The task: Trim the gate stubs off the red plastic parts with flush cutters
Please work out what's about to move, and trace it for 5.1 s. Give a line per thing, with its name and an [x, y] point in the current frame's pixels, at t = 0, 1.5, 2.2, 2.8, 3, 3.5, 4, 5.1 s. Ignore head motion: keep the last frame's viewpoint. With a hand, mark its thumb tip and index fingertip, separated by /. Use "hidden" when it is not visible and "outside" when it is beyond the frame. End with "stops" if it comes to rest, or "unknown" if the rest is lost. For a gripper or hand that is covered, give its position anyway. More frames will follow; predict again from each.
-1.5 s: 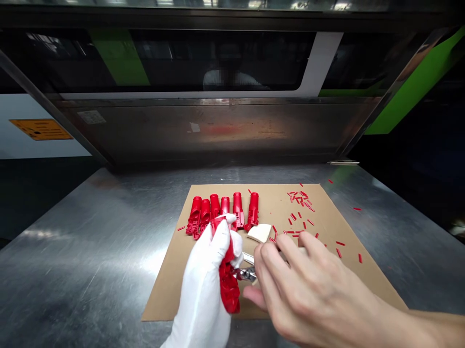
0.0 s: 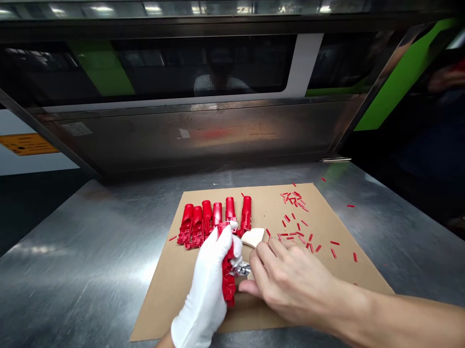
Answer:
red plastic part: [228, 268] [206, 290] [204, 286] [206, 297] [212, 296] [220, 296] [223, 307] [210, 309]
cream-handled flush cutters: [249, 270] [272, 251] [272, 251] [272, 251] [272, 251] [272, 251] [272, 251] [275, 253]
left hand: [239, 236]/[239, 240] [212, 230]/[223, 233] [197, 238]/[208, 229] [203, 242]/[212, 235] [219, 248]/[223, 249] [228, 256]/[236, 258] [231, 244]/[246, 246] [214, 251]/[229, 237]
right hand: [243, 278]/[261, 265] [222, 294]/[226, 321] [222, 296]/[217, 303] [227, 309]/[215, 318] [228, 312]/[217, 322] [231, 321]/[226, 334] [243, 324]/[233, 335] [283, 245]/[271, 245]

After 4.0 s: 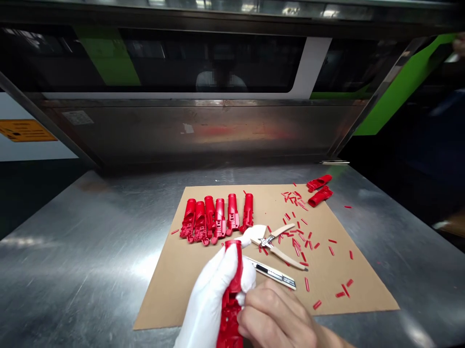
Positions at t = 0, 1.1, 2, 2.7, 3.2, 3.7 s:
red plastic part: [232, 295] [221, 295] [209, 294] [221, 282] [193, 313] [187, 308]
cream-handled flush cutters: [277, 245] [277, 247] [286, 231] stops
silver utility knife: [269, 272] [269, 272] [269, 272] [269, 272] [269, 272] [251, 263]
left hand: [241, 235]/[251, 239] [224, 241]/[237, 230] [211, 244]/[215, 233] unknown
right hand: [250, 310]/[241, 320] [286, 240]/[274, 240] [291, 242]/[286, 225] [240, 273]/[244, 285] [251, 232]/[253, 230] [247, 267]/[252, 267]

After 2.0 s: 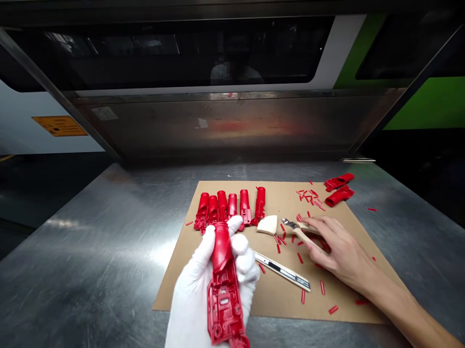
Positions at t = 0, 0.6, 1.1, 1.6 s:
red plastic part: [225, 285] [235, 275] [207, 301] [202, 296]
silver utility knife: [280, 270] [280, 270] [280, 270] [263, 259]
right hand: [306, 241]/[301, 223] [255, 268]/[258, 281] [264, 229]/[266, 227] [260, 263]/[264, 263]

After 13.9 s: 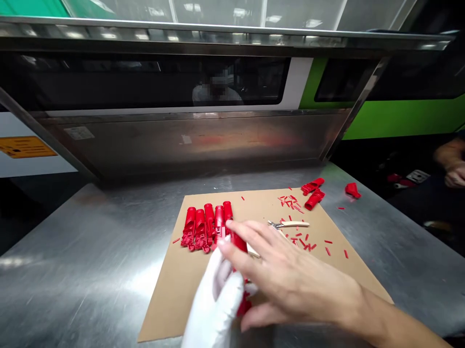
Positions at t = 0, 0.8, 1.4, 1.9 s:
red plastic part: [240, 271] [224, 328] [212, 324] [209, 323]
left hand: [238, 280]/[221, 239] [218, 269]/[236, 262] [202, 267]/[232, 260] [194, 267]/[224, 258]
right hand: [240, 340]/[216, 248] outside/[202, 271] [282, 233]/[281, 224] [280, 239]/[277, 225]

